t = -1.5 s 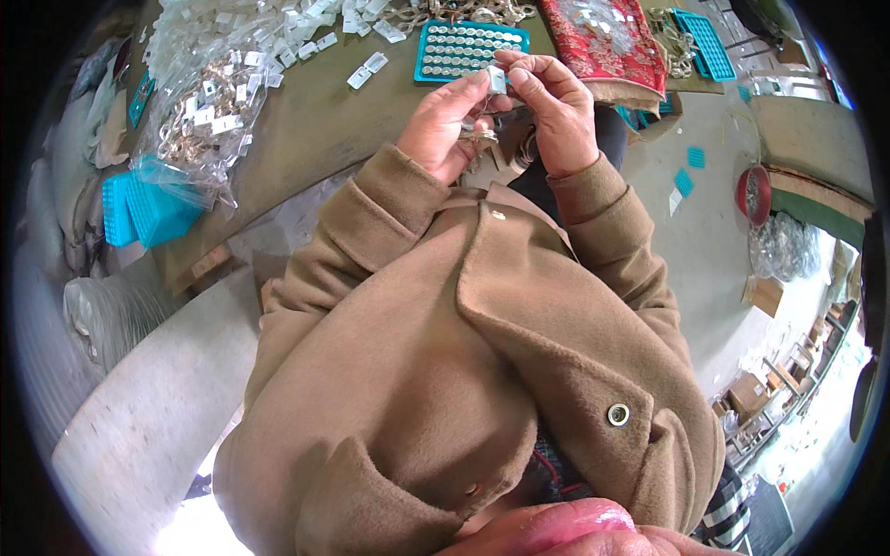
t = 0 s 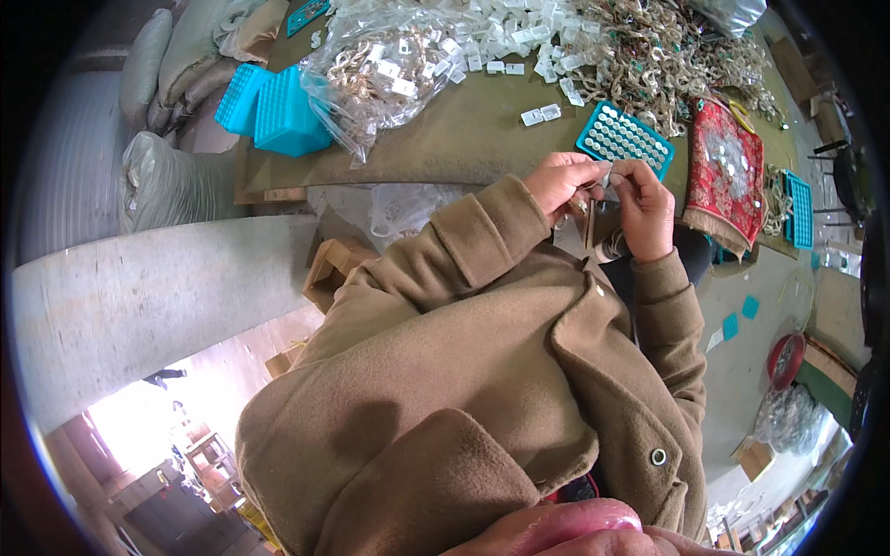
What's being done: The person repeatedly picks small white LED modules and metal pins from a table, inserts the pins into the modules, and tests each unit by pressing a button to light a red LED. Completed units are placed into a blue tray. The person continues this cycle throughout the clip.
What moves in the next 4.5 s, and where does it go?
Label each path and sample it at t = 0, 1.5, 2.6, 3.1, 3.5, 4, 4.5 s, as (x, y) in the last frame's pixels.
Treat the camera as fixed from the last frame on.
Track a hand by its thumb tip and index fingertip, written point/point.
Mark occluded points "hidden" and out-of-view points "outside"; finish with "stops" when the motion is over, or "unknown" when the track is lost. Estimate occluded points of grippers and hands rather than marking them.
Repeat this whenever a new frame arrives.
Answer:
small white hinged battery case: (541, 115) (541, 115) (541, 115) (541, 115) (550, 114) (512, 106) (537, 98)
left hand: (604, 162)/(603, 177) (345, 104)/(348, 96) (417, 96)/(411, 96) (484, 130)/(489, 111) (548, 121)/(537, 107) (515, 109)/(516, 96) (543, 92)/(543, 98)
right hand: (617, 178)/(616, 173) outside (405, 1)/outside outside (661, 101)/(645, 94) (666, 143)/(661, 138) (636, 108)/(643, 113)

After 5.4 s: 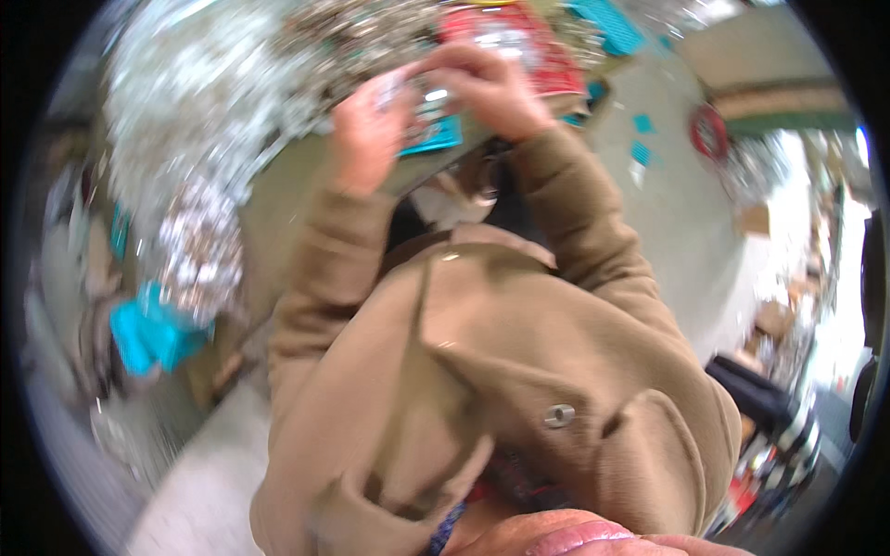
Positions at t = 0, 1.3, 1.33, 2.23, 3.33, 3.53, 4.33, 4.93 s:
small white hinged battery case: (389, 90) (452, 120) (451, 124) (346, 165) (359, 116) (363, 115) (363, 129) (360, 129)
coiled LED wire with circuit board: hidden hidden hidden (436, 172) (399, 173) (414, 175) (418, 176) (418, 121)
left hand: (412, 90)/(415, 70) (466, 124)/(472, 124) (465, 128)/(471, 130) (338, 146)/(360, 135) (361, 135)/(362, 110) (363, 137)/(363, 111) (366, 136)/(371, 128) (348, 139)/(360, 129)
right hand: (434, 79)/(422, 76) (480, 116)/(485, 111) (481, 116)/(485, 109) (403, 142)/(411, 137) (390, 127)/(383, 127) (395, 127)/(392, 129) (390, 145)/(376, 123) (407, 124)/(402, 111)

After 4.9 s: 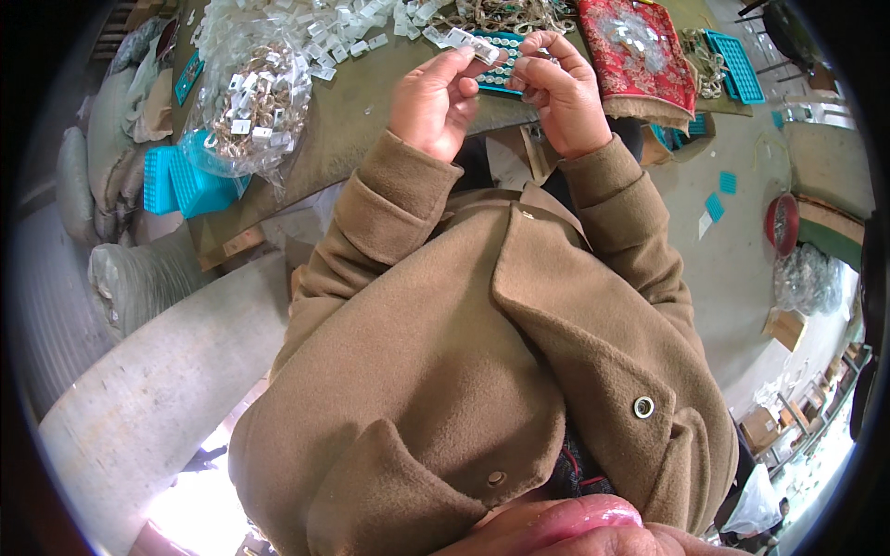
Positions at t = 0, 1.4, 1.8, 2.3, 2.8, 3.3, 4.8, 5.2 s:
small white hinged battery case: (476, 46) (485, 95) (486, 89) (490, 84) (495, 92) (492, 88) (510, 76) (516, 88)
coiled LED wire with circuit board: (535, 63) (514, 142) (515, 138) (513, 135) (505, 142) (514, 140) (523, 132) (533, 132)
left hand: (460, 51)/(474, 48) (481, 106)/(490, 104) (480, 103)/(489, 99) (487, 98)/(494, 94) (492, 111)/(498, 99) (483, 94)/(496, 99) (493, 88)/(508, 87) (496, 88)/(506, 86)
right hand: (525, 60)/(524, 47) (535, 85)/(534, 78) (521, 86)/(517, 77) (515, 86)/(519, 74) (504, 109)/(505, 104) (540, 73)/(542, 68) (518, 79)/(512, 84) (528, 81)/(506, 78)

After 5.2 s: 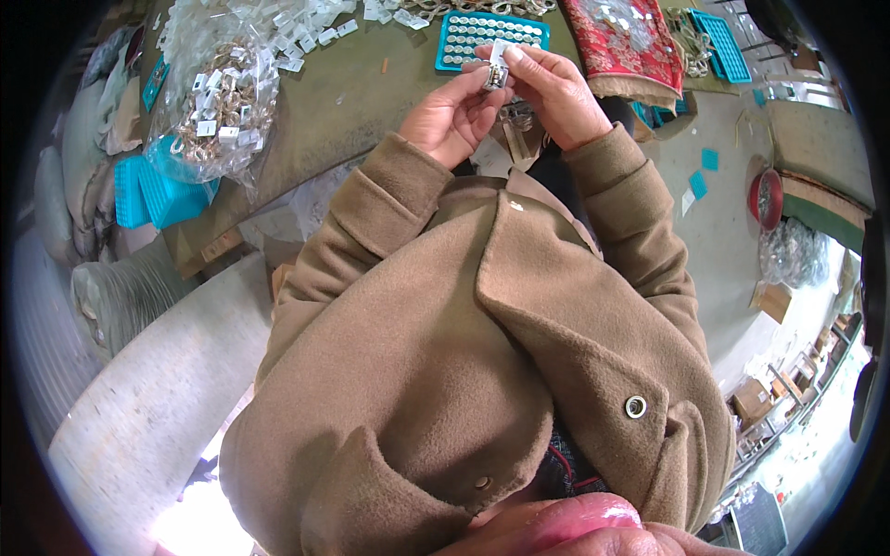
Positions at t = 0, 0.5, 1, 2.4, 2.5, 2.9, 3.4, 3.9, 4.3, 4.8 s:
small white hinged battery case: (496, 68) (500, 72) (520, 72) (545, 70) (545, 71) (539, 85) (522, 82) (480, 55) hidden hidden
coiled LED wire with circuit board: (516, 114) (519, 115) hidden (534, 126) (535, 126) (523, 135) (507, 129) (490, 109) (485, 100) (468, 84)
coiled LED wire with circuit board: hidden hidden hidden hidden hidden hidden hidden outside outside (506, 31)
left hand: (475, 70)/(485, 67) (473, 61)/(487, 67) (489, 51)/(515, 75) (528, 64)/(548, 69) (530, 62)/(548, 66) (531, 70)/(542, 85) (513, 69)/(524, 84) (476, 37)/(495, 51) (473, 41)/(480, 44) (481, 12)/(491, 7)
right hand: (510, 61)/(485, 59) (514, 86)/(489, 50) (522, 89)/(518, 61) (590, 65)/(582, 55) (564, 67)/(559, 60) (546, 83)/(548, 78) (536, 86)/(535, 79) outside outside (532, 18)/(517, 2)

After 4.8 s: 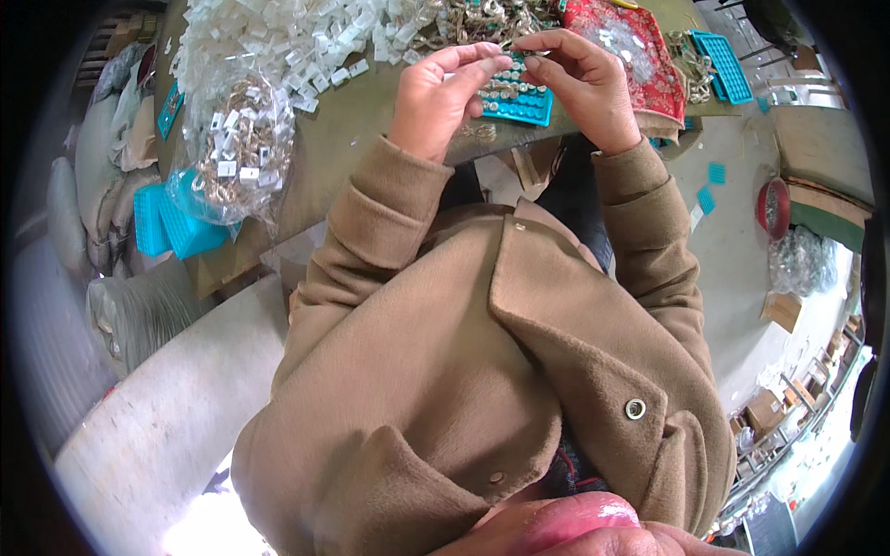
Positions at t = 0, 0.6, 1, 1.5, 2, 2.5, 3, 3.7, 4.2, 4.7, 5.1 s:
small white hinged battery case: hidden hidden hidden hidden hidden hidden hidden hidden (430, 143) (420, 143) (411, 149)
coiled LED wire with circuit board: (477, 132) hidden hidden hidden hidden (444, 176) (459, 164) (458, 170) (457, 175) (462, 183) (440, 184)
small white hinged battery case: (414, 57) (414, 57) (414, 57) (414, 57) (402, 73) (477, 93) (471, 89) (482, 95) (447, 94) (436, 99) (427, 100)
coiled LED wire with circuit board: (512, 76) (511, 120) (504, 107) (492, 122) (488, 143) (496, 140) (505, 148) (514, 132) (520, 121) (505, 129) (473, 148)
left hand: (487, 60)/(496, 52) (508, 99)/(504, 97) (495, 110)/(495, 107) (404, 62)/(408, 55) (407, 82)/(397, 78) (465, 115)/(472, 100) (460, 108)/(467, 89) (471, 108)/(474, 97) (438, 101)/(456, 96) (422, 101)/(436, 98) (414, 109)/(429, 105)
right hand: (536, 62)/(522, 45) (519, 89)/(522, 94) (523, 95)/(524, 91) (507, 102)/(512, 102) (483, 111)/(483, 112) (485, 112)/(485, 107) (494, 108)/(491, 108) (481, 119)/(481, 112) (494, 115)/(494, 108) (479, 124)/(485, 114) (492, 135)/(492, 119)

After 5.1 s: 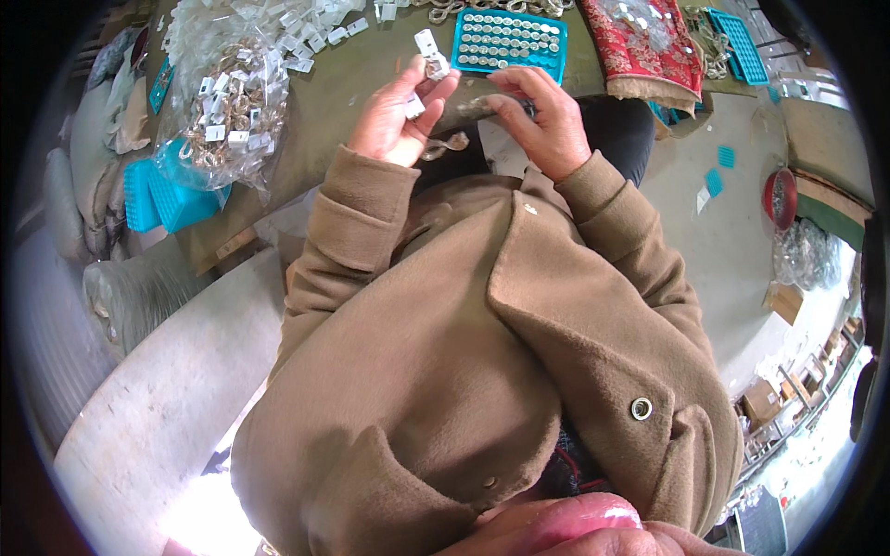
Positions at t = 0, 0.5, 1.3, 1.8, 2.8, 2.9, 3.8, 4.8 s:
small white hinged battery case: (413, 107) (447, 120) (442, 113) (437, 113) (428, 113) (429, 112) hidden (484, 114)
coiled LED wire with circuit board: (444, 145) (455, 156) (452, 146) (449, 147) (443, 148) (443, 147) (460, 142) (497, 164)
small white hinged battery case: (431, 54) (464, 78) (465, 62) (473, 62) (448, 67) (447, 67) (469, 63) (515, 67)
coiled LED wire with circuit board: (480, 107) (507, 126) (497, 119) (489, 122) (476, 123) (476, 124) (484, 119) (531, 123)
left hand: (417, 65)/(432, 62) (462, 93)/(473, 87) (455, 80)/(468, 75) (466, 86)/(467, 70) (441, 81)/(450, 80) (439, 79)/(449, 80) (467, 79)/(472, 72) (493, 71)/(500, 70)
right hand: (501, 93)/(501, 77) (507, 64)/(508, 57) (503, 58)/(502, 48) (477, 81)/(481, 72) (490, 73)/(485, 64) (494, 67)/(491, 59) (483, 70)/(478, 62) (520, 54)/(496, 57)

